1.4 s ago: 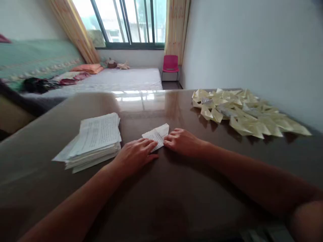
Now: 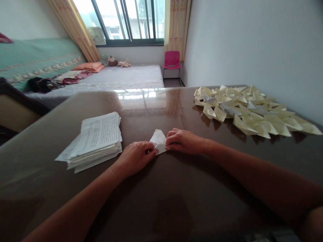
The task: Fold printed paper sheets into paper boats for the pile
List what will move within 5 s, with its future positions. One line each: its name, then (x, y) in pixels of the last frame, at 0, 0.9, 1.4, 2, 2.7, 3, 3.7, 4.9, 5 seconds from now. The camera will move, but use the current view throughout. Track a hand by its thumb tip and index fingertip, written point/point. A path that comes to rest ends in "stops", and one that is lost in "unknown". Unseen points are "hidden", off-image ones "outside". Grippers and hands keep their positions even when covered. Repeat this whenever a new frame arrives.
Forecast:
folded printed paper sheet: (159, 142) (159, 142) (160, 142) (161, 142) (157, 145) (169, 153) (164, 146) stops
left hand: (157, 151)/(151, 157) (158, 149)/(150, 151) (157, 153)/(163, 146) (158, 152)/(162, 147) (158, 150)/(155, 124) (160, 152)/(165, 141) (154, 148)/(156, 150) (156, 156)/(163, 149) (157, 156)/(163, 145)
right hand: (167, 149)/(169, 151) (165, 149)/(169, 147) (169, 150)/(165, 147) (173, 154)/(172, 152) (162, 142)/(162, 142) (166, 146)/(164, 137) (170, 151)/(165, 145) (167, 148)/(164, 148) (167, 149)/(164, 150)

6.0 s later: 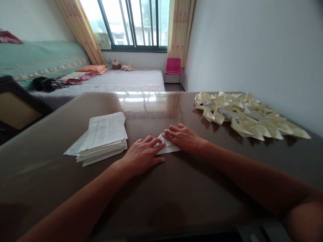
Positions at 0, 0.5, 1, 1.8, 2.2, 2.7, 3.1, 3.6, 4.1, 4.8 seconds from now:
folded printed paper sheet: (167, 145) (165, 144) (163, 143) (164, 135) (164, 124) (163, 124) (163, 125) (163, 124) (164, 126) (164, 127)
left hand: (165, 159)/(167, 146) (164, 157)/(167, 146) (163, 154)/(165, 149) (155, 141)/(165, 138) (152, 126)/(160, 125) (155, 128)/(161, 128) (155, 128)/(162, 127) (155, 128)/(161, 127) (156, 129)/(163, 128) (160, 129)/(162, 131)
right hand: (170, 141)/(163, 137) (173, 152)/(173, 151) (171, 150)/(172, 150) (173, 136)/(167, 134) (169, 134)/(166, 125) (170, 127)/(168, 128) (170, 130)/(168, 129) (170, 130)/(169, 132) (170, 131)/(170, 132) (171, 129)/(168, 126)

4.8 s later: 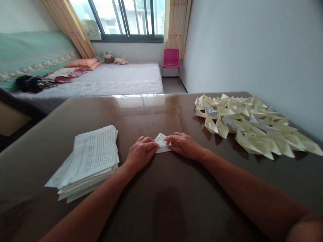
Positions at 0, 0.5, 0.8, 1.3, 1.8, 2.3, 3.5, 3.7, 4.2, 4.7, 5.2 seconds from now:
folded printed paper sheet: (161, 144) (163, 144) (162, 144) (164, 142) (164, 143) (163, 143) (160, 134) (160, 135) (162, 145) (163, 142) (163, 142)
left hand: (158, 148)/(159, 148) (156, 143)/(156, 142) (153, 141)/(153, 138) (166, 156)/(168, 147) (160, 152)/(159, 150) (156, 148)/(153, 152) (164, 146)/(164, 148) (160, 143)/(161, 144) (159, 151)/(162, 146) (156, 149)/(157, 150) (155, 147)/(158, 145)
right hand: (170, 147)/(166, 143) (171, 140)/(172, 140) (171, 141)/(171, 140) (172, 140)/(171, 139) (177, 148)/(176, 148) (170, 143)/(172, 141) (165, 151)/(161, 146) (168, 148)/(162, 137) (171, 148)/(167, 147) (175, 142)/(173, 143) (173, 138)/(174, 138)

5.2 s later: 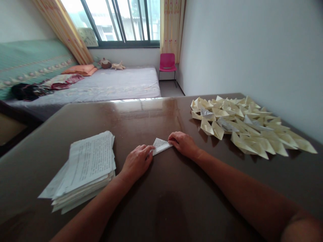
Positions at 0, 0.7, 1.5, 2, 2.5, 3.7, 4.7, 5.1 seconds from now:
left hand: (152, 152)/(155, 149) (156, 158)/(164, 150) (155, 157)/(159, 152) (159, 153)/(163, 146) (161, 153)/(165, 150) (161, 154)/(163, 152) (163, 157)/(163, 157) (163, 154)/(164, 153)
right hand: (170, 141)/(171, 142) (167, 153)/(163, 151) (173, 143)/(174, 142) (169, 149)/(168, 149) (170, 151)/(167, 145) (172, 145)/(169, 145) (169, 150)/(168, 150) (174, 154)/(167, 153)

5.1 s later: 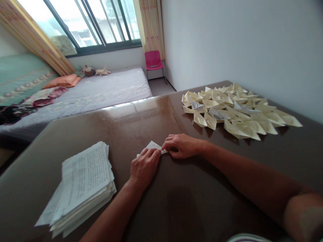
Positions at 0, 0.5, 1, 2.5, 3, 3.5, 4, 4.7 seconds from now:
folded printed paper sheet: (153, 148) (151, 147) (150, 150) (153, 152) (154, 152) (155, 152) (156, 153) (153, 165)
left hand: (160, 155)/(161, 153) (159, 160)/(162, 155) (155, 158)/(157, 155) (158, 160)/(158, 161) (154, 158)/(158, 151) (153, 154)/(154, 142) (157, 157)/(157, 146) (156, 156)/(153, 156)
right hand: (171, 153)/(164, 154) (165, 149)/(164, 146) (167, 150)/(161, 150) (164, 152)/(161, 153) (162, 146)/(163, 147) (162, 148)/(160, 149) (161, 150)/(159, 149) (162, 153)/(160, 151)

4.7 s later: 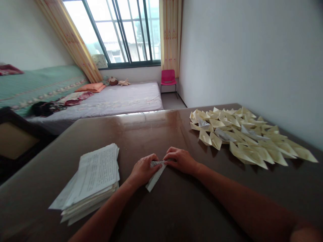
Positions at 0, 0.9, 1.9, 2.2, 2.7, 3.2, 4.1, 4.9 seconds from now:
folded printed paper sheet: (156, 173) (157, 153) (167, 176) (168, 178) (164, 179) (168, 174) (170, 170) (163, 160)
left hand: (160, 165)/(157, 165) (154, 152)/(155, 158) (164, 164)/(165, 172) (165, 165)/(164, 174) (165, 163)/(164, 167) (163, 159)/(160, 162) (159, 158)/(158, 159) (157, 158)/(154, 164)
right hand: (166, 163)/(164, 162) (163, 164)/(166, 169) (165, 158)/(163, 163) (164, 160)/(163, 163) (165, 162)/(164, 163) (163, 160)/(160, 156) (164, 159)/(165, 161) (164, 164)/(163, 161)

